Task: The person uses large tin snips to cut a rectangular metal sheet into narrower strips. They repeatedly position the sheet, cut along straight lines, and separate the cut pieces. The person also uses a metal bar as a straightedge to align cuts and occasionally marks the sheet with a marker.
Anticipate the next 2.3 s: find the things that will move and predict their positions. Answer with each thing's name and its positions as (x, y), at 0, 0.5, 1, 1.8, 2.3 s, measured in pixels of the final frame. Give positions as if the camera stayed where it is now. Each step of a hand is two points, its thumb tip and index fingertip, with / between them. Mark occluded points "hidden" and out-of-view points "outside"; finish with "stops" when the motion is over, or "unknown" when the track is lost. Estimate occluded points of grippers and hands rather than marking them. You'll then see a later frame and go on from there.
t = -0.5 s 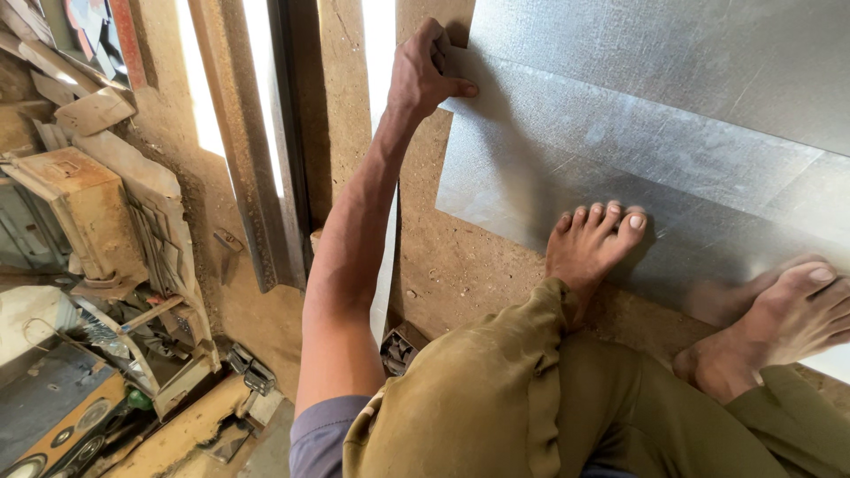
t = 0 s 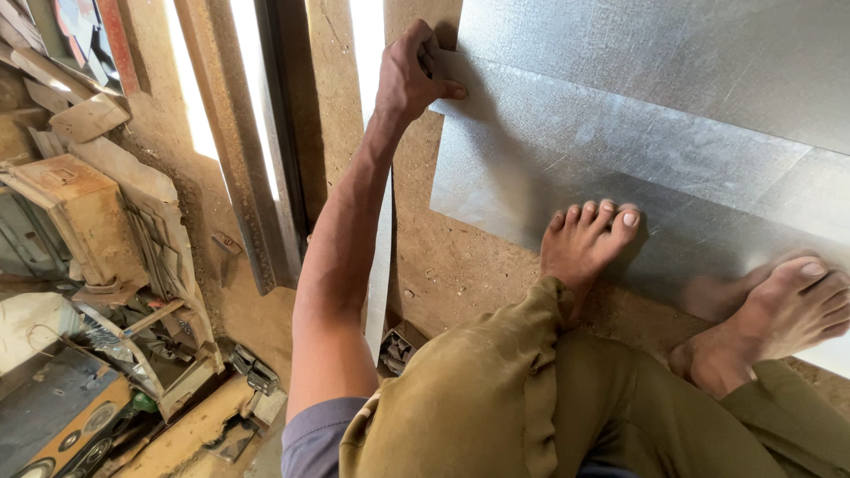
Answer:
long galvanized metal strip: (671, 147) (672, 150) (672, 153) (690, 166) (691, 163)
left hand: (461, 85)/(434, 53) (463, 84)/(435, 51) (464, 80)/(438, 42) (435, 79)/(421, 64) (426, 79)/(411, 69)
right hand: (820, 273)/(815, 274) (820, 279)/(812, 278) (805, 260)/(824, 264) outside outside

